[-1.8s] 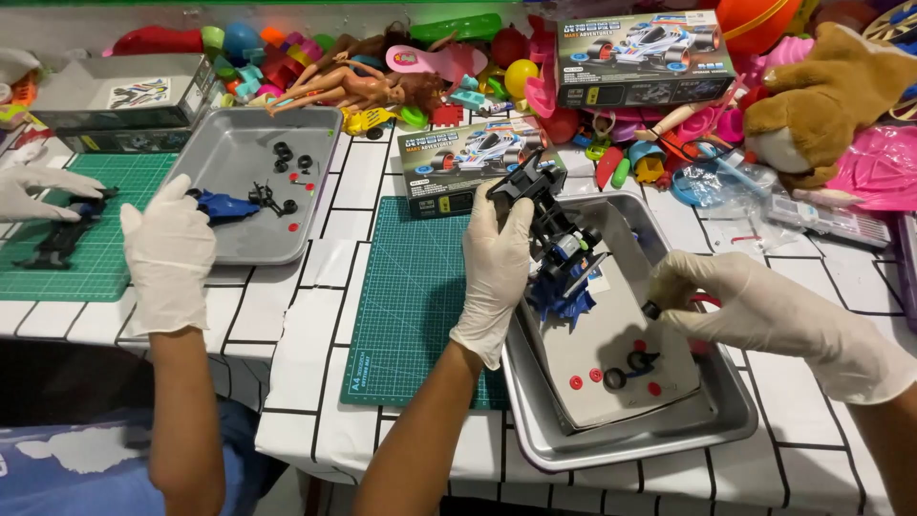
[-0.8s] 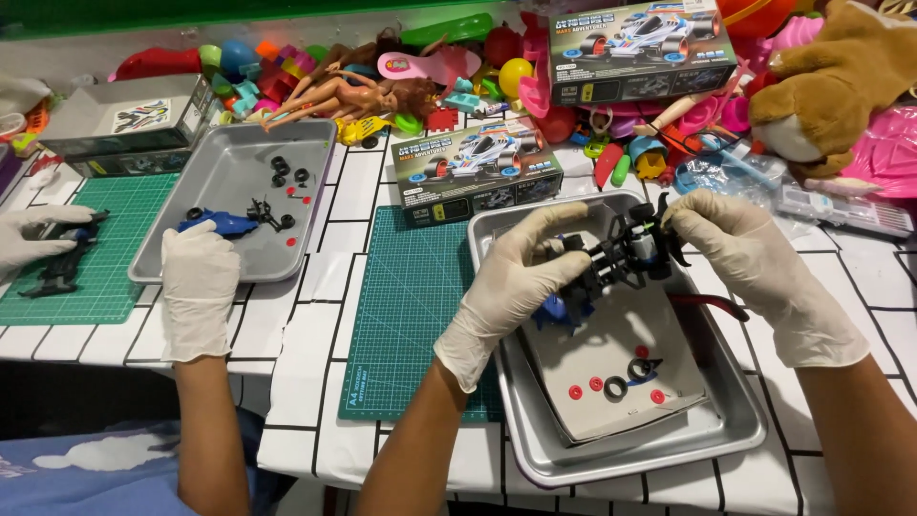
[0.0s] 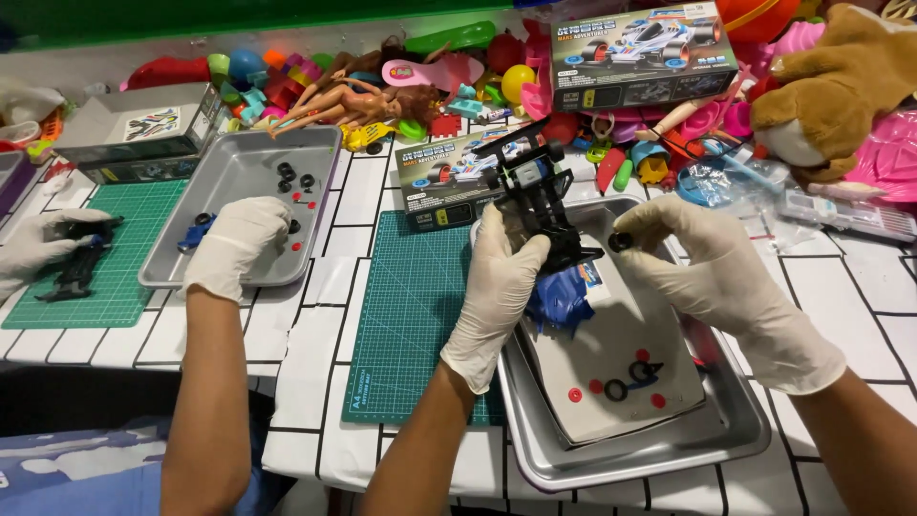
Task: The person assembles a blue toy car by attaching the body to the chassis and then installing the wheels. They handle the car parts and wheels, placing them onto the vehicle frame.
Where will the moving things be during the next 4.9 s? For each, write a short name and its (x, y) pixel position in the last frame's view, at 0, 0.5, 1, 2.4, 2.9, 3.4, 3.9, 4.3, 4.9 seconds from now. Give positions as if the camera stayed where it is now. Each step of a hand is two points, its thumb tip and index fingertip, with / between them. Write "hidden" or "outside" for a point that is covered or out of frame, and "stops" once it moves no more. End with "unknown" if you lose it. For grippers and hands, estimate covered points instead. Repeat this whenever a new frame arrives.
black toy car chassis: (542, 201) (560, 206) (561, 209) (563, 211) (563, 209) (563, 211) stops
black rubber tire: (620, 241) (600, 249) (602, 247) (602, 250) (601, 250) (600, 252) (598, 255) (600, 253) (606, 252)
left hand: (543, 236)/(531, 212) (553, 244)/(526, 202) (553, 248)/(551, 212) (555, 248)/(554, 208) (553, 248)/(555, 217) (555, 249)/(559, 217) (553, 250)/(552, 201) (563, 260)/(557, 211) (569, 249)/(563, 205)
right hand: (619, 257)/(617, 235) (607, 263)/(598, 237) (608, 261)/(600, 236) (610, 261)/(600, 240) (608, 260)/(595, 240) (605, 261)/(597, 241) (601, 266)/(591, 245) (590, 264)/(583, 245) (614, 252)/(602, 222)

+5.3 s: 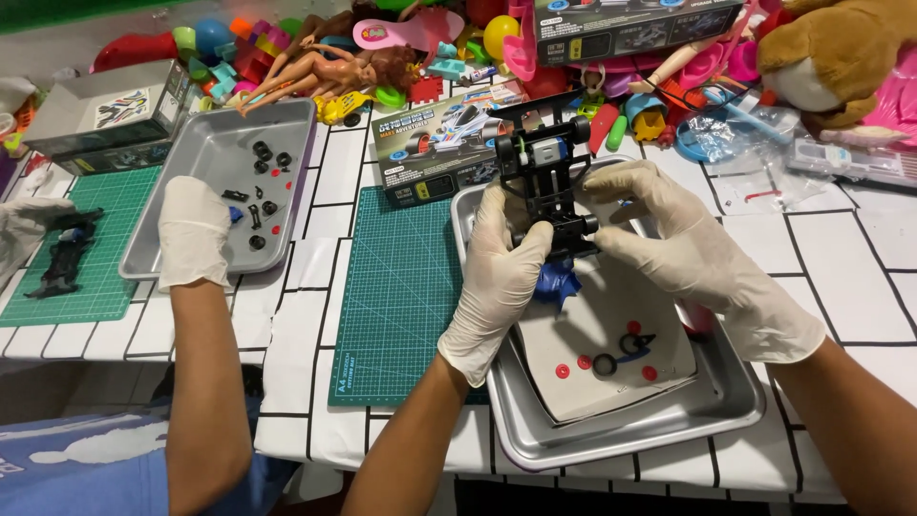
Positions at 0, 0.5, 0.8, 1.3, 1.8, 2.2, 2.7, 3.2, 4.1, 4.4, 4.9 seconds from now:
black toy car chassis: (549, 179) (553, 181) (554, 182) (554, 176) (550, 192) (565, 196) (631, 238) (570, 241) (556, 239) (583, 252) (601, 249)
black rubber tire: (603, 364) (603, 364) (603, 364) (603, 364) (603, 364) (603, 364) (603, 364) (603, 364) (623, 238) (629, 211) (636, 199)
left hand: (545, 222)/(542, 186) (545, 230)/(541, 190) (541, 231)/(543, 199) (552, 228)/(547, 187) (563, 207)/(542, 166) (581, 231)/(554, 176) (522, 231)/(590, 188) (553, 222)/(554, 190) (535, 211)/(533, 198) (563, 227)/(567, 204) (594, 247)/(588, 217)
right hand: (599, 237)/(586, 192) (581, 237)/(570, 220) (573, 241)/(562, 220) (574, 231)/(564, 212) (586, 222)/(577, 190) (602, 209)/(603, 165) (650, 184)/(655, 142) (661, 173)/(649, 142) (627, 255)/(616, 233) (639, 220)/(639, 197) (631, 221)/(641, 182)

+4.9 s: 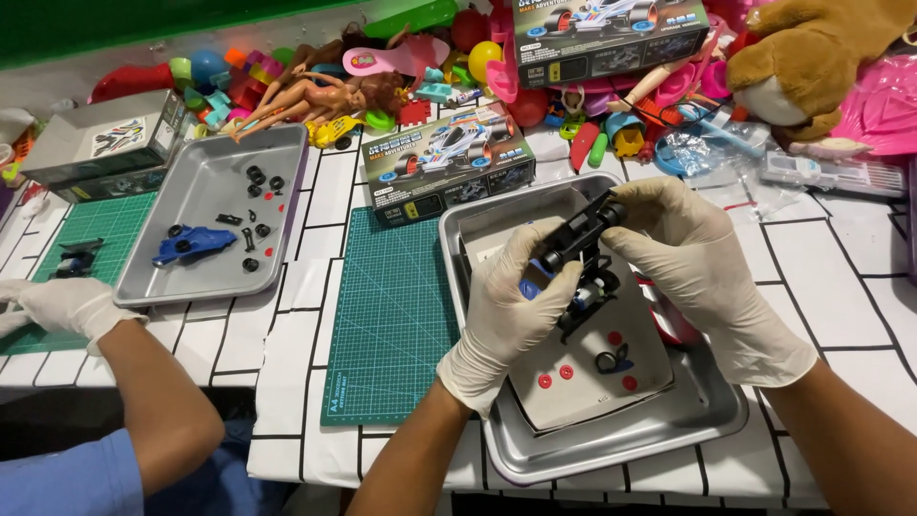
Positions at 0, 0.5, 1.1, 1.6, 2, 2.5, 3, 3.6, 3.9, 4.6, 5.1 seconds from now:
black toy car chassis: (580, 262) (593, 259) (581, 281) (582, 288) (578, 294) (583, 298) (579, 294) (579, 289) (590, 270) (542, 241) (541, 224)
black rubber tire: (612, 214) (611, 210) (587, 241) (580, 249) (575, 254) (576, 249) (571, 249) (580, 246) (591, 232) hidden hidden
black rubber tire: (606, 361) (606, 361) (606, 361) (606, 361) (606, 361) (606, 361) (606, 361) (606, 361) (606, 361) (604, 363) (535, 292)
left hand: (574, 261)/(565, 233) (616, 308)/(590, 239) (570, 253)/(578, 228) (568, 257)/(573, 236) (560, 261)/(572, 239) (567, 259)/(571, 242) (567, 251)/(573, 237) (560, 257)/(574, 234) (579, 284)/(567, 197) (521, 248)/(504, 191) (523, 243)/(497, 191)
right hand: (608, 235)/(616, 198) (613, 232)/(611, 200) (597, 261)/(593, 229) (591, 265)/(585, 238) (584, 262)/(578, 241) (583, 253)/(575, 244) (581, 252)/(573, 241) (592, 249)/(581, 239) (599, 235)/(592, 221) (618, 375)/(612, 351) (557, 292)/(563, 260)

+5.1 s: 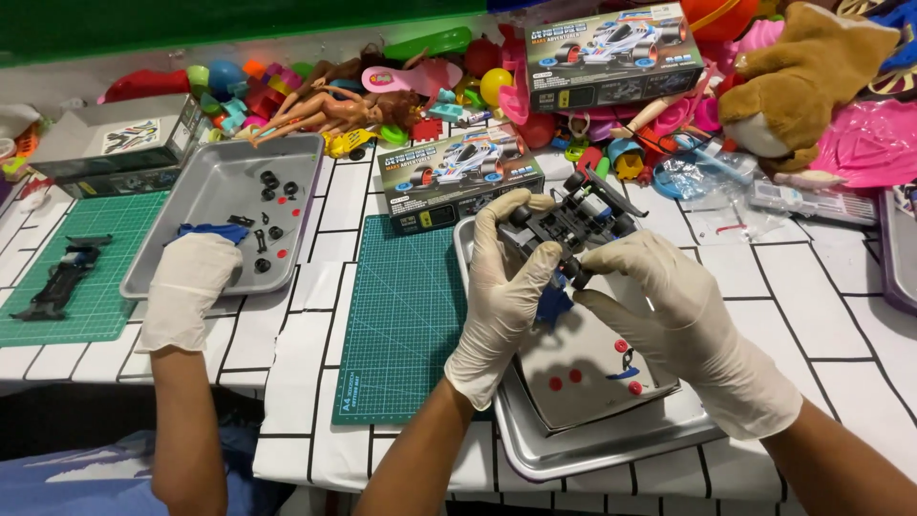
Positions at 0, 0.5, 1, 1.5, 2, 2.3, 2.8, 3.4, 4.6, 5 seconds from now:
black toy car chassis: (570, 226) (568, 250) (576, 264) (600, 257) (591, 260) (588, 256) (588, 257) (589, 254) (581, 255) (589, 268)
black rubber tire: (580, 278) (577, 295) (595, 294) (613, 269) (603, 263) (602, 262) (601, 261) (605, 263) hidden hidden
left hand: (554, 243)/(529, 196) (568, 252)/(552, 198) (566, 252)/(551, 192) (600, 273)/(602, 255) (593, 269)/(585, 262) (592, 270)/(584, 262) (595, 273)/(583, 263) (591, 271)/(585, 264) (567, 241)/(570, 241) (550, 237)/(560, 230)
right hand: (578, 294)/(587, 262) (570, 310)/(577, 273) (584, 310)/(602, 277) (599, 284)/(618, 251) (601, 271)/(603, 253) (603, 272)/(602, 255) (600, 266)/(601, 255) (602, 272)/(603, 254) (583, 268)/(594, 224) (595, 258)/(610, 225)

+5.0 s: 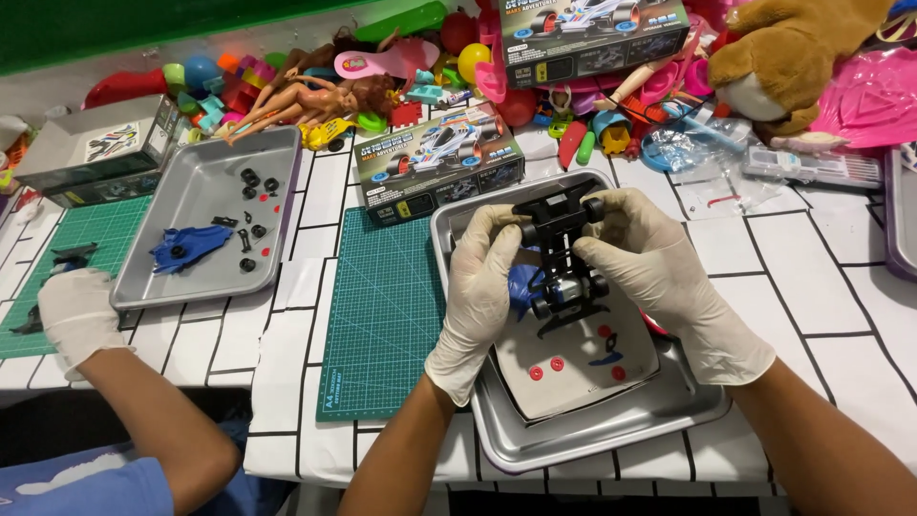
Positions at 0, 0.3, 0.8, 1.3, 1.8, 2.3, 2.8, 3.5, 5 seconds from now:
black toy car chassis: (562, 255) (572, 249) (574, 256) (573, 267) (567, 268) (562, 275) (456, 205) (464, 208) (513, 233)
blue toy car body shell: (524, 285) (524, 285) (524, 285) (524, 285) (524, 285) (524, 285) (524, 285) (534, 296) (545, 218)
left hand: (517, 226)/(529, 218) (557, 249)/(544, 209) (569, 252)/(568, 228) (567, 262)/(572, 232) (560, 257)/(568, 235) (564, 264)/(569, 249) (437, 199)/(425, 174) (447, 201)/(438, 178) (503, 213)/(488, 184)
right hand: (569, 244)/(585, 208) (575, 235)/(589, 200) (573, 241)/(612, 169) (596, 229)/(599, 198) (587, 244)/(588, 202) (581, 239)/(587, 202) (566, 268)/(549, 243) (544, 349)/(536, 264) (585, 253)/(593, 199)

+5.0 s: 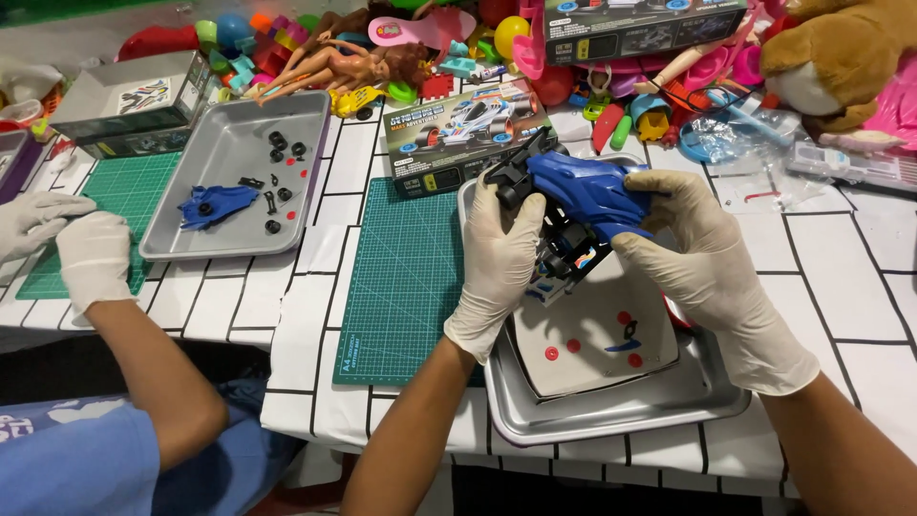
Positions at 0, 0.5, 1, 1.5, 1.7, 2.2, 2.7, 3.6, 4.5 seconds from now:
black toy car chassis: (545, 212) (536, 204) (528, 205) (557, 223) (574, 235) (582, 245) (593, 222) (597, 255) (597, 288)
blue toy car body shell: (592, 193) (589, 196) (571, 206) (601, 186) (589, 212) (591, 210) (586, 229) (558, 238) (575, 202)
left hand: (537, 192)/(523, 161) (516, 186)/(505, 164) (506, 185)/(503, 170) (556, 202)/(546, 193) (562, 207)/(561, 200) (567, 211)/(566, 194) (532, 195)/(538, 178) (557, 312)/(555, 310) (532, 182)/(534, 158)
right hand: (618, 237)/(632, 183) (615, 242)/(629, 183) (606, 250)/(610, 186) (654, 217)/(621, 191) (656, 235)/(606, 210) (653, 220)/(618, 204) (645, 226)/(611, 205) (609, 243)/(591, 221) (595, 251)/(628, 193)

